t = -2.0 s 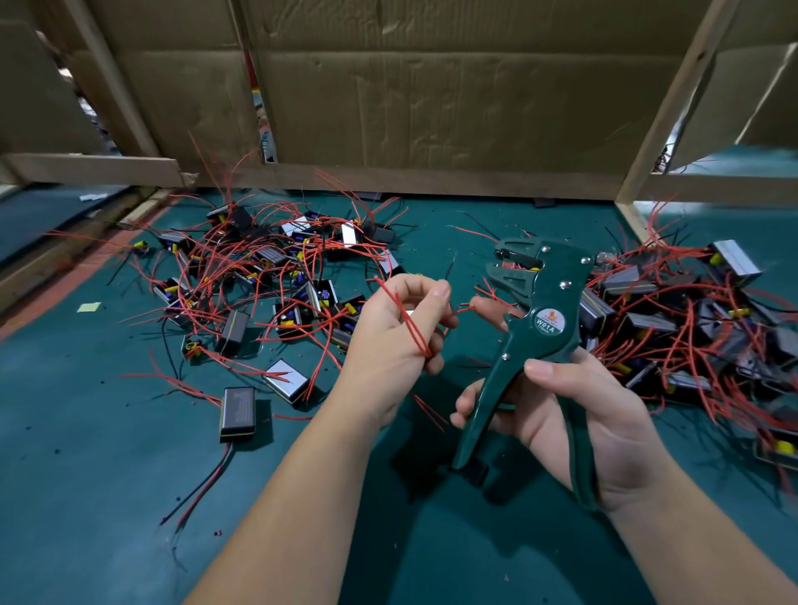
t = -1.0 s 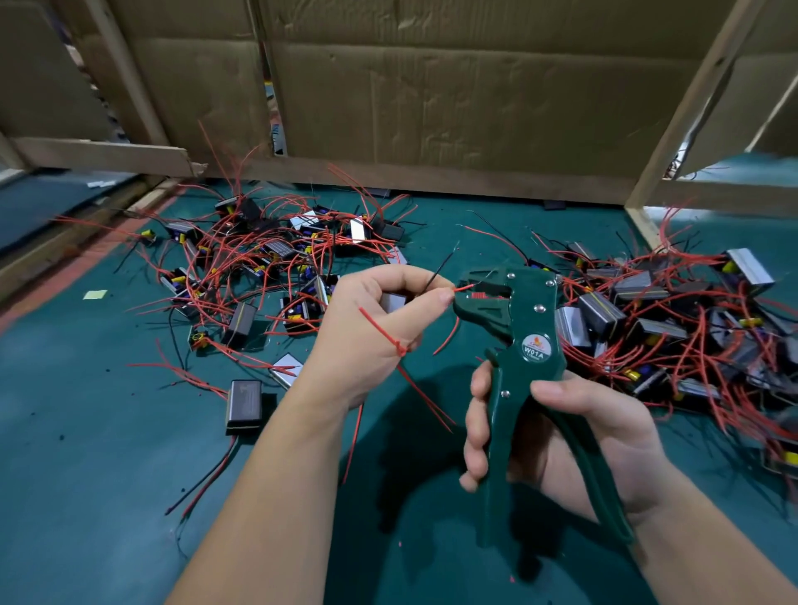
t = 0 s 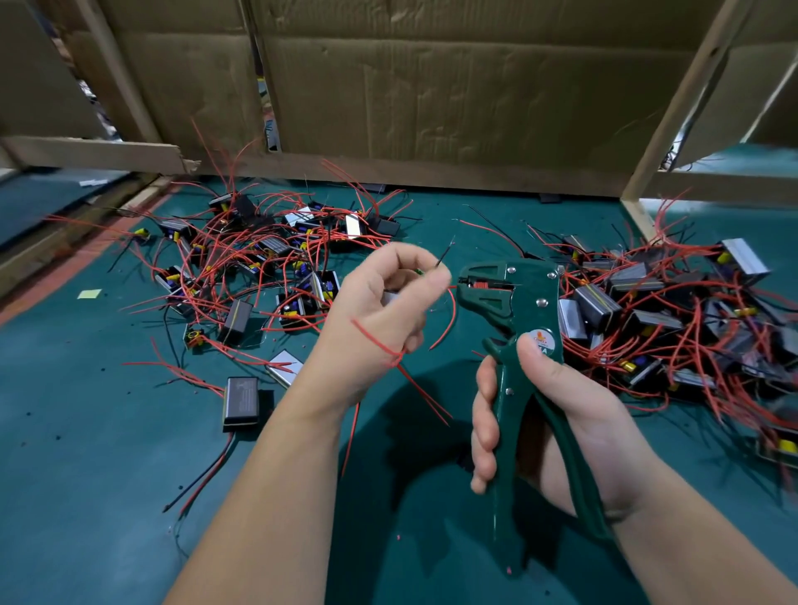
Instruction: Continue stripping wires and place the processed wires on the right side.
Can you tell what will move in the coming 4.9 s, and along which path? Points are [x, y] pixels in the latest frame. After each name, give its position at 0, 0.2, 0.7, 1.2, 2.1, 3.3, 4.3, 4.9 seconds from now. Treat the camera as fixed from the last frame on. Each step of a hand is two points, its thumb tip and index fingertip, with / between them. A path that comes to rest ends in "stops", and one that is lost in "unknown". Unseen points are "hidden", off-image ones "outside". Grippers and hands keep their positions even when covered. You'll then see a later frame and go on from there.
green wire stripper: [531, 364] [537, 360] [525, 354] [523, 362] [530, 359] [632, 305] [590, 323] [575, 330]
black module with red wires: hidden hidden hidden hidden hidden hidden [341, 262] [356, 279]
left hand: [440, 272]/[438, 281] [447, 281]/[454, 306] [437, 286]/[443, 292] [440, 288]/[446, 294] [422, 267]/[455, 290] [334, 305]/[356, 252] [364, 224]/[358, 241] [409, 260]/[406, 255]
right hand: [522, 347]/[478, 395] [516, 324]/[499, 392] [533, 359]/[473, 373] [512, 370]/[469, 392] [502, 337]/[482, 383] [608, 291]/[567, 278] [578, 326]/[519, 271] [562, 334]/[502, 305]

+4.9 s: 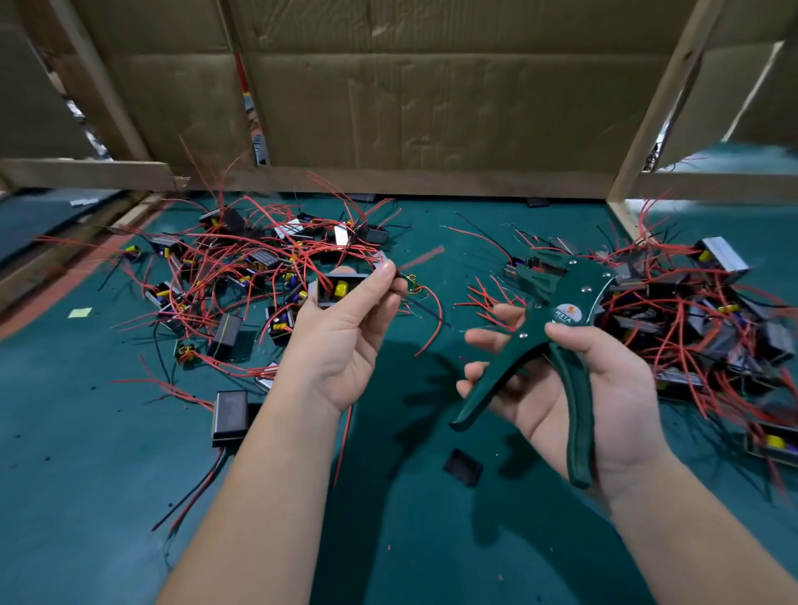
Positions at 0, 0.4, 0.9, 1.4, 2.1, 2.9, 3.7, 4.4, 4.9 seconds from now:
green wire stripper: [556, 333] [475, 373] [497, 369] [500, 371] [507, 367] [504, 367] [502, 374] [566, 334] [530, 340]
black module with red wires: [339, 289] [330, 279] [328, 275] [326, 275] [317, 277] [330, 282] [333, 286] [333, 277] [442, 315]
left hand: [391, 270]/[388, 264] [383, 266]/[351, 242] [394, 265]/[357, 235] [390, 263]/[352, 234] [369, 250]/[347, 247] [392, 277]/[377, 272] [391, 288]/[368, 282] [378, 277]/[364, 270] [407, 358]/[470, 273]
right hand: [543, 337]/[485, 310] [459, 403]/[395, 375] [482, 382]/[432, 383] [474, 375]/[435, 388] [492, 329]/[464, 411] [500, 376]/[447, 393] [471, 379]/[450, 408] [562, 314]/[504, 326] [545, 310]/[447, 306]

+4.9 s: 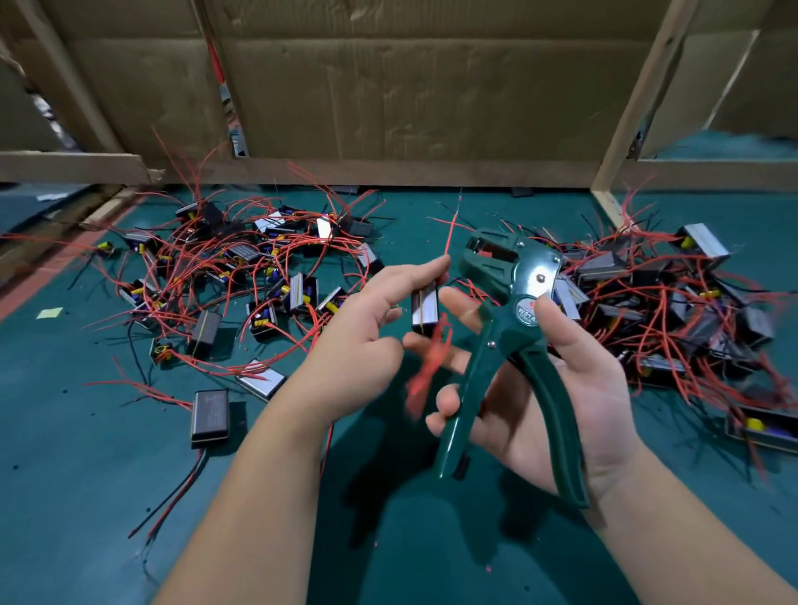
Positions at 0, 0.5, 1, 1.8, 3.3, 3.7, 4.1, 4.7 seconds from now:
green wire stripper: [514, 329] [583, 295] [572, 302] [486, 352] [487, 359] [487, 358] [503, 351] [481, 359]
black module with red wires: hidden hidden [306, 289] [324, 272] [352, 302] [351, 299] [350, 296] [349, 292]
left hand: [392, 351]/[454, 263] [302, 314]/[321, 250] [347, 297]/[320, 297] [304, 239]/[318, 236] [411, 286]/[418, 288] [411, 289]/[413, 296] [401, 271]/[421, 297] [399, 269]/[399, 273]
right hand: [529, 299]/[430, 297] [550, 284]/[535, 252] [558, 287]/[512, 253] [490, 318]/[413, 331] [482, 329]/[437, 405] [476, 322]/[439, 409] [493, 302]/[468, 402] [468, 370]/[424, 394]

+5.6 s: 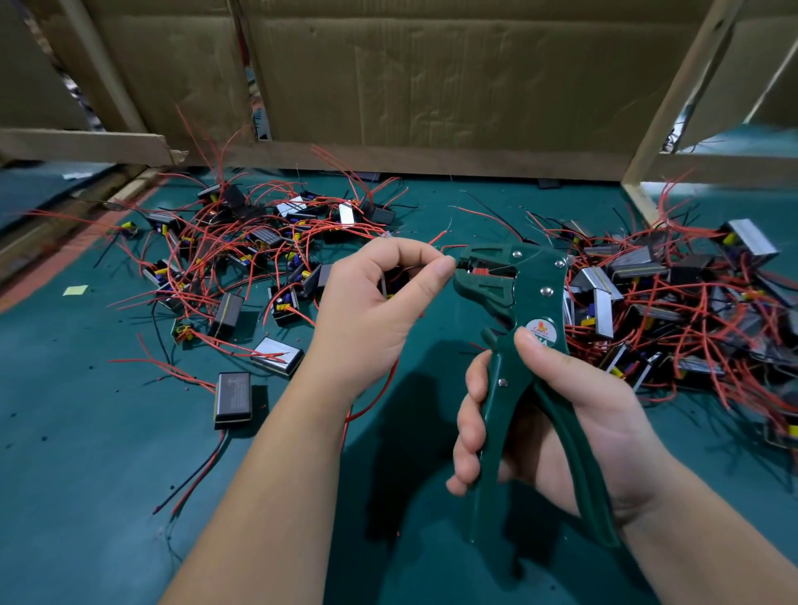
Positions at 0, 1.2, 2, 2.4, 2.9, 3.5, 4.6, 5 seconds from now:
green wire stripper: [530, 353] [511, 344] [598, 301] [564, 319] [551, 326] [561, 321] [602, 310] [679, 292]
black module with red wires: [397, 282] [438, 303] hidden hidden hidden hidden hidden hidden
black module with red wires: hidden hidden [326, 280] [353, 219] [338, 213] [367, 238] [513, 249] [592, 193]
left hand: [448, 262]/[447, 269] [349, 211]/[459, 241] [322, 301]/[311, 256] [332, 239]/[284, 207] [348, 234]/[335, 209] [391, 243]/[368, 224] [313, 239]/[302, 214] [356, 230]/[245, 165]
right hand: [515, 340]/[467, 398] [522, 318]/[416, 348] [596, 290]/[534, 267] [594, 304]/[488, 270] [576, 321]/[475, 276] [579, 319]/[484, 272] [599, 327]/[496, 283] [661, 282]/[562, 244]

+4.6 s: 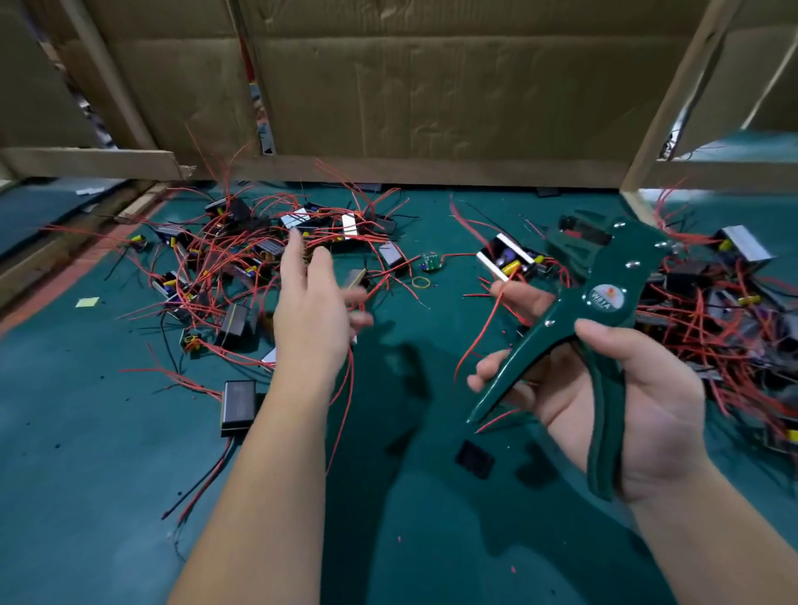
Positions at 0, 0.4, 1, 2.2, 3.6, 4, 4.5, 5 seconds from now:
green wire stripper: [592, 318] [666, 300] [598, 334] [577, 324] [527, 360] [534, 358] [540, 354] [515, 359]
black module with red wires: [506, 259] [580, 205] [473, 261] hidden hidden hidden hidden [373, 346]
left hand: [315, 250]/[305, 227] [356, 243]/[250, 183] [434, 245]/[463, 242] [461, 315]/[457, 325] [438, 282]/[452, 282] [442, 278]/[454, 275] [457, 319]/[452, 314] [435, 286]/[437, 280]
right hand: [587, 334]/[491, 292] [648, 290]/[554, 254] [597, 337]/[479, 307] [581, 305]/[490, 292] [520, 345]/[469, 395] [530, 327]/[475, 395] [510, 313]/[496, 392] [510, 366]/[463, 386]

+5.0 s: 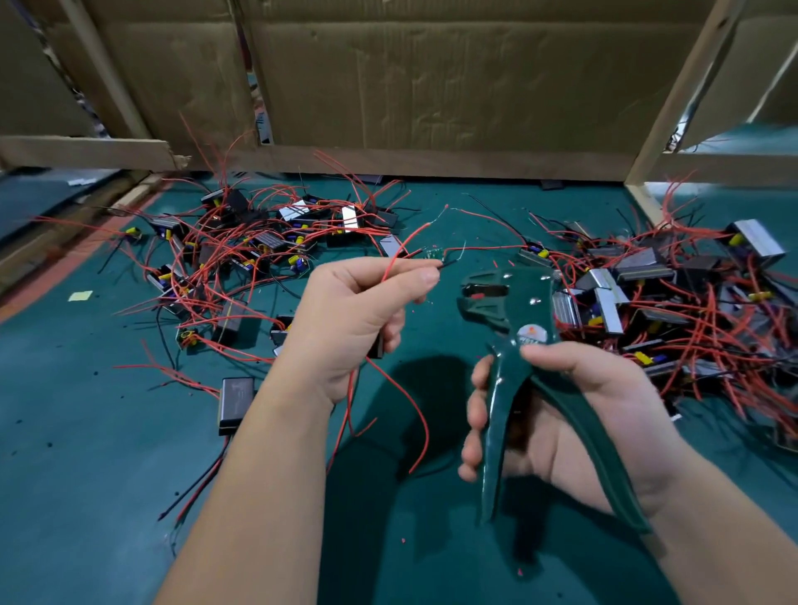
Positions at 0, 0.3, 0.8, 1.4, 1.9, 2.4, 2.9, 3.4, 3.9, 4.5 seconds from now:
green wire stripper: [525, 357] [526, 363] [527, 366] [539, 359] [515, 359] [641, 304] [573, 327] [558, 334] stops
black module with red wires: [377, 343] [376, 349] [384, 346] [393, 343] [423, 319] hidden hidden hidden hidden hidden
black module with red wires: hidden hidden hidden hidden hidden hidden [345, 275] [367, 283] [379, 295] [346, 237]
left hand: [441, 281]/[443, 275] [442, 289]/[440, 288] [437, 290]/[442, 291] [407, 231]/[444, 281] [351, 219]/[445, 244] [350, 237]/[376, 238] [361, 319]/[360, 313] [385, 281]/[377, 308] [391, 282]/[371, 300] [356, 248]/[340, 238]
right hand: [521, 364]/[471, 385] [526, 372]/[464, 392] [508, 350]/[472, 405] [509, 319]/[500, 400] [519, 369]/[426, 381] [599, 305]/[583, 287] [557, 338]/[494, 300] [546, 354]/[476, 311] [561, 355]/[478, 314] [558, 347]/[479, 311]

